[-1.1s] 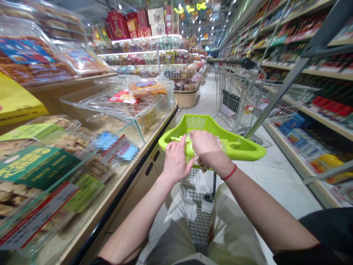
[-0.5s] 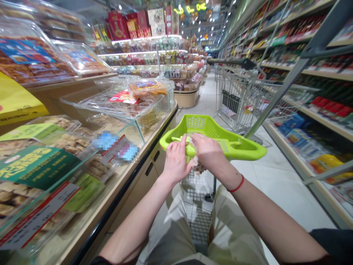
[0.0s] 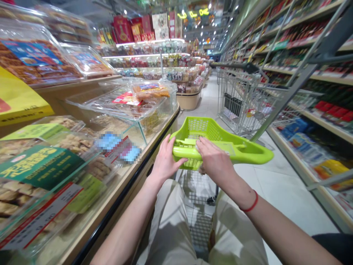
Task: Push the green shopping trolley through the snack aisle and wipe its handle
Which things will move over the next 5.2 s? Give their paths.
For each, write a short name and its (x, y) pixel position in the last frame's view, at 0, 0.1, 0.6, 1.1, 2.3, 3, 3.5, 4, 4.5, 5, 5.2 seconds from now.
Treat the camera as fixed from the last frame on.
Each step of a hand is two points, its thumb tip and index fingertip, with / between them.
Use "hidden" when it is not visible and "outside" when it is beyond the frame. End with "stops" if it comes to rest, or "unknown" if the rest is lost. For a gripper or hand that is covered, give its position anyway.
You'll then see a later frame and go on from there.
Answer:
patterned wiping cloth: (202, 169) (199, 167) (183, 158) (176, 175) hidden hidden (231, 179) (207, 176) (225, 170) (192, 153) (198, 155)
left hand: (185, 158)/(176, 137) (181, 157)/(175, 137) (175, 153)/(169, 133) (175, 152)/(168, 134) (171, 153)/(175, 144) (176, 153)/(180, 145) (174, 153)/(177, 146) (179, 154)/(182, 145) stops
right hand: (200, 151)/(196, 142) (193, 152)/(189, 143) (185, 162)/(176, 151) (171, 154)/(166, 147) (194, 167)/(180, 162) (196, 166)/(181, 160) (229, 169)/(212, 164) (204, 161)/(188, 154) (223, 161)/(208, 152) (188, 154)/(184, 143) (205, 159)/(190, 149)

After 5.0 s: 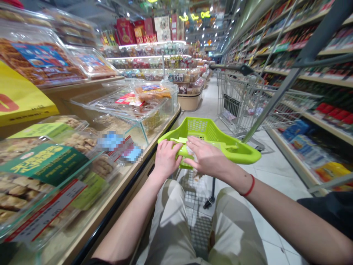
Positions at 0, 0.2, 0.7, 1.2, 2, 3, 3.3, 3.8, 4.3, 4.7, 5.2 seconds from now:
patterned wiping cloth: (192, 153) (199, 155) (196, 161) (194, 156) (209, 160) (223, 152) (221, 155) (249, 158) (253, 160) (249, 160) (234, 164)
left hand: (179, 155)/(182, 146) (179, 155)/(182, 146) (179, 155)/(182, 146) (179, 155)/(182, 147) (178, 155)/(181, 147) (178, 154)/(181, 146) (178, 155)/(181, 147) (178, 155)/(182, 146) (177, 154)/(182, 146) (175, 150)/(177, 141) (204, 169)/(214, 152)
right hand: (189, 154)/(185, 143) (206, 159)/(191, 149) (192, 144)/(187, 141) (201, 160)/(188, 148) (216, 162)/(204, 152) (233, 157)/(217, 147) (231, 163)/(217, 148) (254, 164)/(241, 148) (252, 165)/(240, 153) (250, 164)/(242, 154) (240, 171)/(230, 155)

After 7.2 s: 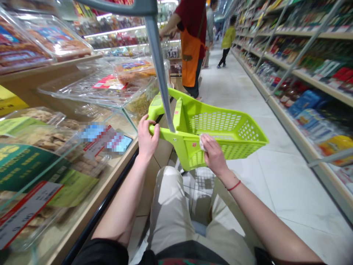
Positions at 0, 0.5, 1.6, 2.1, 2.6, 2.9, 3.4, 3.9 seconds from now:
patterned wiping cloth: (203, 143) (204, 172) (199, 180) (200, 190) (203, 180) (201, 180) (192, 174) (173, 125)
left hand: (157, 126)/(156, 125) (182, 162)/(170, 149) (200, 188)/(201, 184) (196, 179)/(193, 180) (201, 197)/(209, 185) (203, 186)/(205, 177) (184, 158)/(202, 164) (157, 136)/(154, 121)
right hand: (208, 150)/(200, 136) (210, 163)/(203, 152) (204, 176)/(199, 166) (209, 174)/(204, 164) (203, 181)/(197, 172) (202, 168)/(199, 169) (191, 177)/(187, 162) (175, 119)/(172, 120)

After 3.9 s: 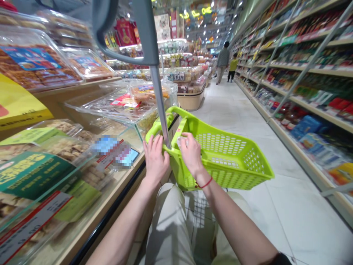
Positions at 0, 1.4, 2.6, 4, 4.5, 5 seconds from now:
patterned wiping cloth: (180, 142) (190, 155) hidden hidden hidden (193, 161)
left hand: (164, 152)/(163, 137) (167, 156)/(170, 142) stops
right hand: (183, 137)/(179, 138) (192, 159)/(186, 147) (176, 152)/(172, 144) (180, 159)/(173, 144) (191, 162)/(186, 146) (196, 163)/(191, 149)

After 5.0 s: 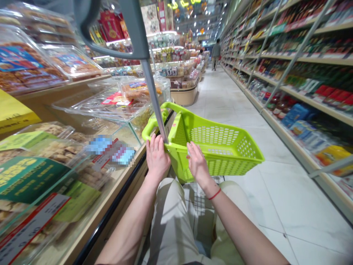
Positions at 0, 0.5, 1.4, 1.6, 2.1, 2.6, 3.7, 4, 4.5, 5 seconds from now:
patterned wiping cloth: (189, 155) (180, 151) (184, 152) (185, 153) (187, 154) (189, 156) (194, 154) (199, 155) stops
left hand: (163, 153)/(164, 137) (163, 153)/(164, 137) (164, 153)/(164, 136) (170, 160)/(165, 140) (177, 158)/(181, 142) stops
right hand: (192, 156)/(186, 144) (186, 156)/(177, 142) (197, 160)/(191, 144) (189, 158)/(183, 142) (197, 160)/(191, 145) (195, 159)/(188, 143) (198, 159)/(191, 144) (204, 162)/(195, 146) (204, 162)/(195, 146) (210, 163)/(203, 146)

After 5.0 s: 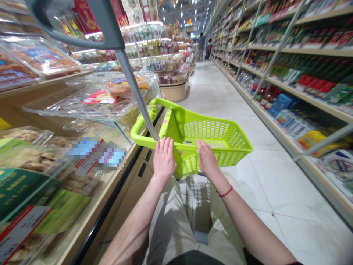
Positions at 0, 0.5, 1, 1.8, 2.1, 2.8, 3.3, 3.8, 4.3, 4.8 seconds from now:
patterned wiping cloth: (193, 151) (193, 152) (194, 152) (206, 152) (210, 152) (203, 152) (197, 151) (203, 151) (213, 153) (201, 150)
left hand: (170, 156)/(173, 139) (170, 156)/(173, 139) (169, 156)/(172, 140) (182, 157)/(185, 141) stops
right hand: (203, 157)/(195, 141) (208, 158)/(199, 144) (200, 158)/(190, 143) (201, 156)/(192, 143) (215, 157)/(207, 144) (216, 159)/(209, 145) (201, 156)/(192, 142) (205, 157)/(199, 142) (216, 160)/(209, 144) (207, 158)/(197, 143)

